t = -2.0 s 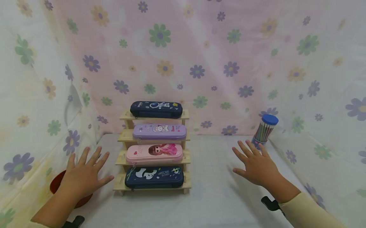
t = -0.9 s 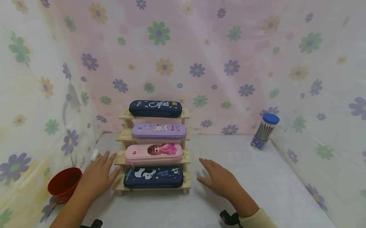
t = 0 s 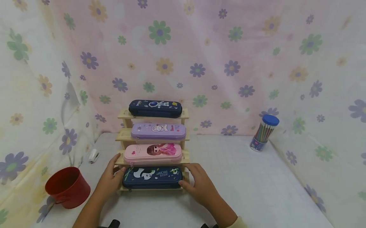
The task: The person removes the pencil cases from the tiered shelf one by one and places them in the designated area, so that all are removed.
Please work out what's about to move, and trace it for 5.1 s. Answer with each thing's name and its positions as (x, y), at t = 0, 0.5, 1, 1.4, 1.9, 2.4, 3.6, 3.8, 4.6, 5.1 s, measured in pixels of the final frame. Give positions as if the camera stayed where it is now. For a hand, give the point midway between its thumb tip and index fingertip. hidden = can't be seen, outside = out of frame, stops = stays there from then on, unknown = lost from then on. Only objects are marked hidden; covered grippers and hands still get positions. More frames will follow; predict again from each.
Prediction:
navy panda pencil case: (153, 177) (153, 177) (153, 176) (153, 177) (153, 177) (156, 177) (165, 183) (168, 183) (187, 183) (199, 181)
right hand: (184, 173) (180, 175) (176, 178) (176, 177) (176, 178) (180, 179) (188, 182) (192, 183) (210, 184) (222, 184)

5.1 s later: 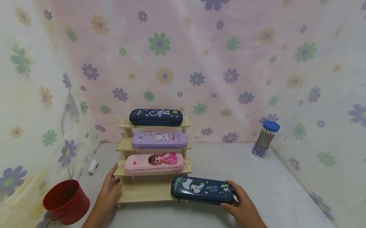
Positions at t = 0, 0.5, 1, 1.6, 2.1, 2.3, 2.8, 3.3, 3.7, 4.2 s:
navy panda pencil case: (202, 190) (217, 189) (226, 183) (226, 172) (225, 166) (224, 163) (224, 162) stops
right hand: (226, 192) (241, 192) (249, 186) (247, 173) (245, 166) (244, 163) (244, 162) (243, 159) stops

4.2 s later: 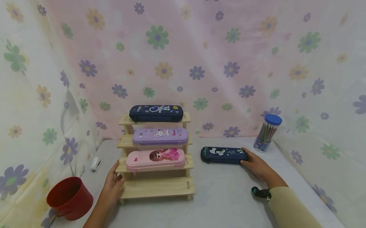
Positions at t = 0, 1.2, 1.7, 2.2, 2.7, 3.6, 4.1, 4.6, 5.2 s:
right hand: (245, 154) (256, 156) (239, 153) (218, 153) (205, 154) (187, 155) (181, 155) (177, 154) (177, 155)

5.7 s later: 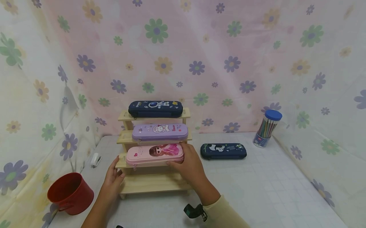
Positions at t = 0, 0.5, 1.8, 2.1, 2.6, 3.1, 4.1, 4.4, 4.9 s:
pink princess pencil case: (155, 154) (156, 154) (168, 159) (172, 160) (179, 163) (185, 164) (196, 162) (200, 162) (207, 160)
right hand: (176, 152) (177, 153) (189, 156) (194, 158) (201, 161) (207, 162) (218, 162) (222, 161) (228, 160)

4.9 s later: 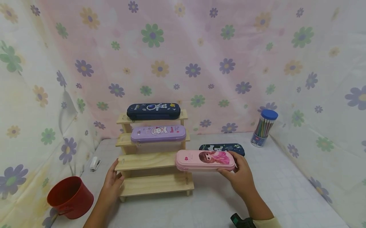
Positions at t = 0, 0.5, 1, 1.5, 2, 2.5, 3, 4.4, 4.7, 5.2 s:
pink princess pencil case: (205, 160) (215, 156) (224, 157) (226, 162) (227, 165) (228, 165) (227, 165) (230, 165) stops
right hand: (226, 159) (237, 158) (244, 158) (246, 161) (246, 164) (246, 163) (247, 163) (219, 157) (205, 152) (195, 144)

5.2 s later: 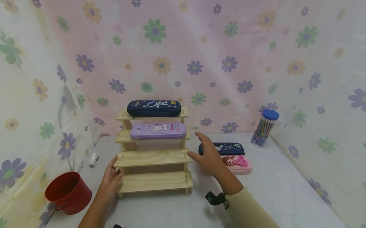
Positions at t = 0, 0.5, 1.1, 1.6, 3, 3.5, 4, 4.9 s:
purple cartoon pencil case: (158, 130) (158, 130) (158, 130) (158, 130) (173, 137) (185, 142) (200, 149) (224, 163)
right hand: (195, 142) (186, 132) (178, 129) (177, 130) (193, 138) (205, 143) (220, 150) (244, 163)

